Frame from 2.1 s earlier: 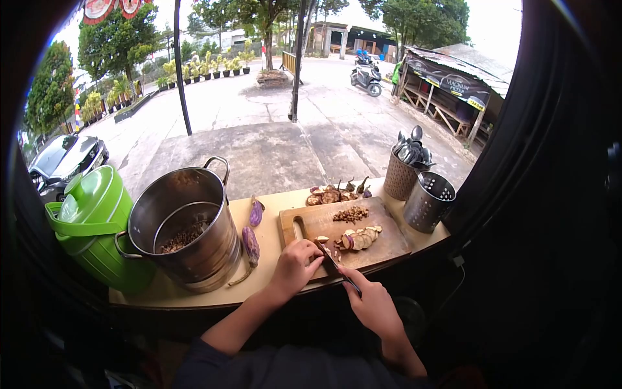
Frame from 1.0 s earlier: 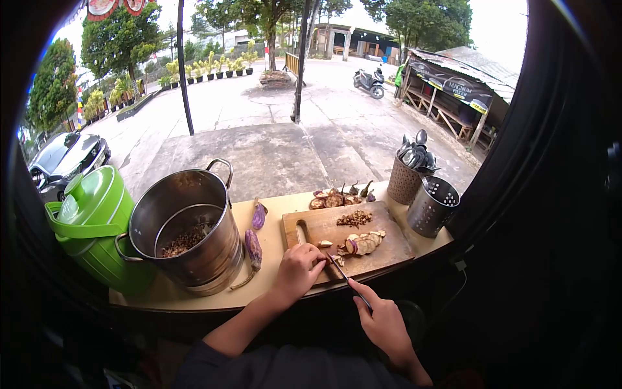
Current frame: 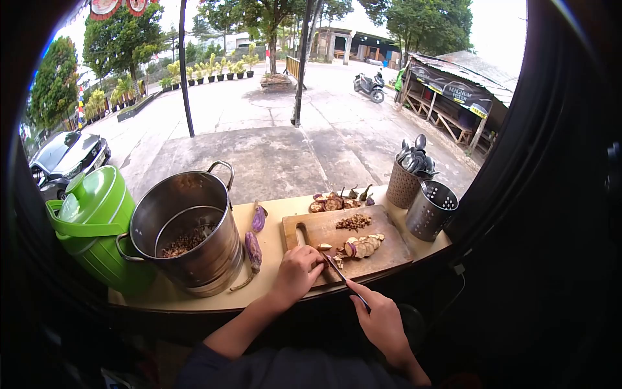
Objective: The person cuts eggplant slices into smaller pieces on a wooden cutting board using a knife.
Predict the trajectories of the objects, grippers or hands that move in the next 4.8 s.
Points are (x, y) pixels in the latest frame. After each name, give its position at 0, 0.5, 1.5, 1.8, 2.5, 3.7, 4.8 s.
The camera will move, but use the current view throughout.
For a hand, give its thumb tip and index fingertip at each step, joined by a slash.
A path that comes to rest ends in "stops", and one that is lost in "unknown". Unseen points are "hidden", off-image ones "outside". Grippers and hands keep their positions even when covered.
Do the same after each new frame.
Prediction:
kitchen knife with black handle: (345, 279) (341, 278) (342, 280) (343, 277) (343, 280) (364, 278) (369, 288)
bunch of small eggplant pieces: (327, 261) (326, 261) (326, 261) (325, 261) (326, 262) (340, 259) (339, 260)
left hand: (322, 266)/(319, 263) (323, 266)/(319, 264) (323, 266)/(320, 263) (322, 266)/(319, 262) (322, 266)/(319, 263) (335, 253)/(329, 251) (328, 262)/(342, 254)
right hand: (352, 297)/(350, 279) (346, 298)/(346, 282) (348, 297)/(346, 281) (348, 295)/(346, 279) (349, 296)/(348, 282) (368, 298)/(367, 280) (373, 308)/(373, 291)

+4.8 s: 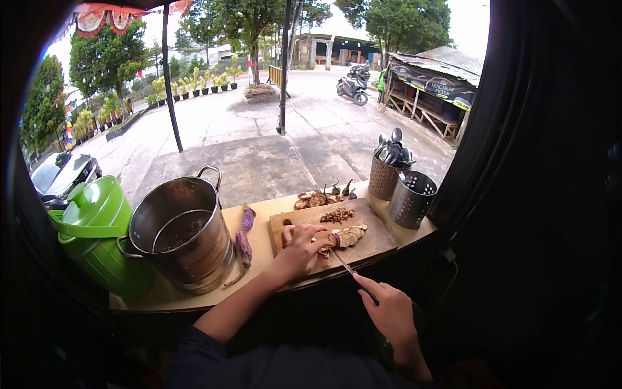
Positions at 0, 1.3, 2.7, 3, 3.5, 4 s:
kitchen knife with black handle: (353, 272) (341, 267) (336, 274) stops
bunch of small eggplant pieces: (325, 251) (313, 249) (306, 255) stops
left hand: (315, 253)/(327, 245) (308, 246)/(307, 243) (309, 260)/(307, 253) (311, 260)/(309, 254) (318, 263)/(316, 254) (315, 262)/(314, 255)
right hand: (359, 292)/(357, 274) (348, 283)/(347, 266) (345, 291)/(342, 275) (349, 288)/(346, 272) (350, 290)/(346, 273) (346, 294)/(342, 277)

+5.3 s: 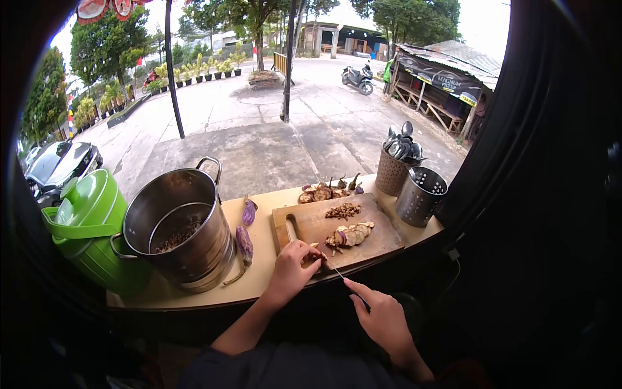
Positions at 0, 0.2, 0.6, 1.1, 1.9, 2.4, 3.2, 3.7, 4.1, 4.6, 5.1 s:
right hand: (351, 297)/(348, 279) (345, 291)/(342, 274) (352, 286)/(349, 270) (353, 299)/(351, 281) (345, 290)/(342, 273) (353, 295)/(350, 277) (352, 292)/(348, 276) (351, 299)/(348, 281) (350, 294)/(348, 278) (350, 298)/(346, 281) (339, 290)/(337, 274)

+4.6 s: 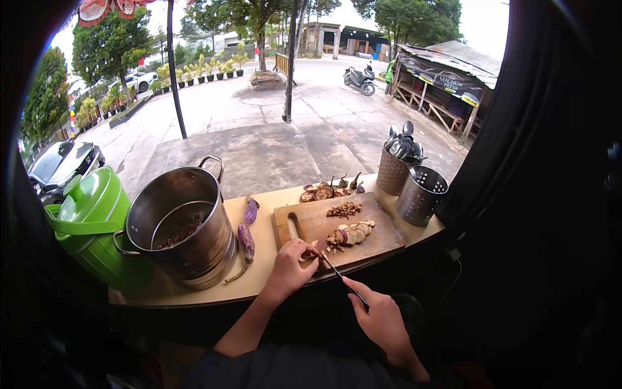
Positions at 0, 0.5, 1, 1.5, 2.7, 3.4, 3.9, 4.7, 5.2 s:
kitchen knife with black handle: (342, 277) (334, 270) (341, 273) (338, 274) (344, 265) (334, 262) (339, 259) (330, 255) (327, 261)
left hand: (316, 260)/(313, 254) (315, 261)/(312, 254) (317, 260)/(313, 253) (315, 259)/(312, 254) (311, 247)/(310, 241) (313, 250)/(311, 247) (315, 251)/(313, 246) (313, 249)/(308, 248) (312, 250)/(307, 248)
right hand: (350, 295)/(346, 279) (340, 288)/(338, 272) (349, 290)/(346, 273) (345, 291)/(342, 275) (352, 280)/(349, 265) (340, 279)/(338, 264) (345, 277)/(343, 261) (337, 273)/(335, 257) (333, 281)/(329, 263)

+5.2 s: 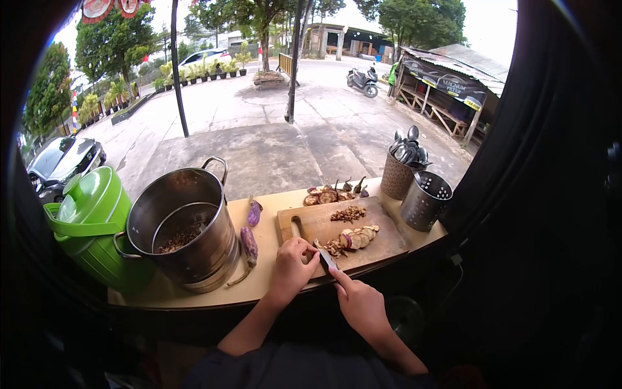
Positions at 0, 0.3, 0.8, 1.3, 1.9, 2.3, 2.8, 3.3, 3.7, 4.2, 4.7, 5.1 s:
kitchen knife with black handle: (331, 266) (335, 269) (331, 259) (334, 267) (334, 268) (329, 263) (327, 262) (332, 270) (324, 261) (332, 267) (324, 253) (331, 258)
right hand: (337, 286)/(333, 268) (342, 288)/(340, 270) (337, 278)/(335, 264) (341, 285)/(339, 268) (341, 286)/(338, 270) (336, 279)/(332, 262) (335, 284)/(330, 265) (339, 288)/(336, 269) (332, 283)/(328, 264) (338, 288)/(336, 268) (332, 271)/(329, 255) (340, 274)/(337, 258)

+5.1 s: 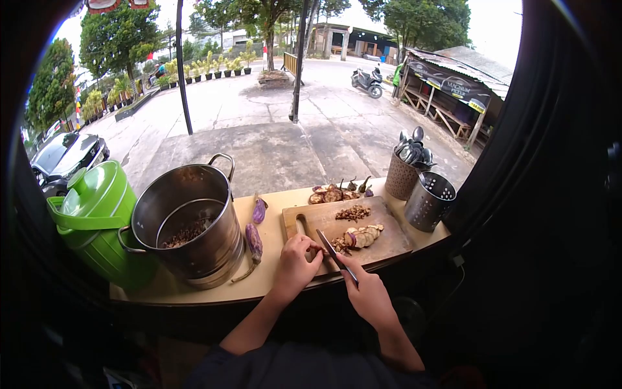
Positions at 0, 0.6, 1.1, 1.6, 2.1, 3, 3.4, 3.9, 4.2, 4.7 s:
kitchen knife with black handle: (335, 256) (329, 249) (332, 251) (331, 259) (345, 264) (360, 269) (376, 277) (400, 270) (385, 258) (382, 250)
bunch of small eggplant pieces: (324, 250) (322, 250) (325, 250) (323, 251) (328, 246) (338, 245) (339, 248) (344, 247) stops
left hand: (319, 252)/(316, 250) (319, 252)/(314, 249) (322, 253)/(318, 250) (322, 253)/(318, 249) (321, 252)/(323, 243) (334, 265)/(341, 249) (332, 259)/(334, 243) (334, 241)/(338, 235) (344, 240)/(350, 234) (338, 238)/(339, 229)
right hand: (344, 272)/(342, 256) (336, 264)/(334, 249) (340, 268)/(337, 252) (341, 278)/(336, 260) (348, 275)/(358, 262) (363, 282)/(375, 272) (382, 292)/(391, 282) (398, 279)/(406, 270) (393, 273)/(397, 265) (389, 261)/(390, 253)

